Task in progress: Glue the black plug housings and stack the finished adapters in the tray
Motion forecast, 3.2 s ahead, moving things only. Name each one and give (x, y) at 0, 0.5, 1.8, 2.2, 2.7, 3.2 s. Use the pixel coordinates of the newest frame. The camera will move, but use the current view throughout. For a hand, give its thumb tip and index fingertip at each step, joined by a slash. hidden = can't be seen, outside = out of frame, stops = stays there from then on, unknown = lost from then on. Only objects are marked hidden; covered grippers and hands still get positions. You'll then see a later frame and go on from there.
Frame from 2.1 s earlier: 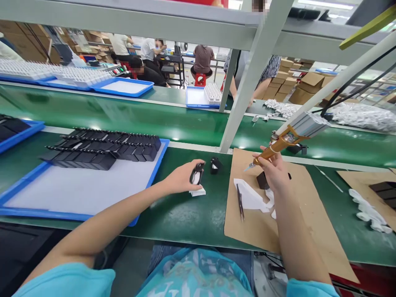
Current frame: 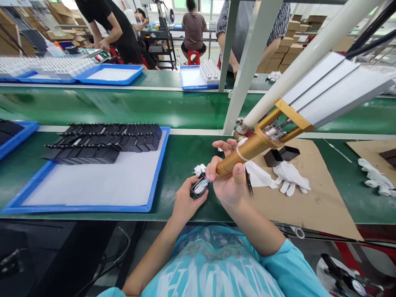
black plug housing: (199, 187) (202, 189) (190, 184) (189, 187) (194, 185) (190, 188)
gold and silver glue dispenser: (270, 134) (272, 137) (282, 139) stops
left hand: (205, 190)/(201, 181) (208, 190)/(203, 181) (192, 184)/(198, 169) (196, 186)/(196, 179) (197, 188)/(194, 178) (191, 178)/(187, 167)
right hand: (238, 162)/(229, 145) (243, 169)/(229, 149) (267, 164)/(253, 153) (267, 163)/(253, 151) (270, 163)/(253, 155) (270, 162)/(255, 152)

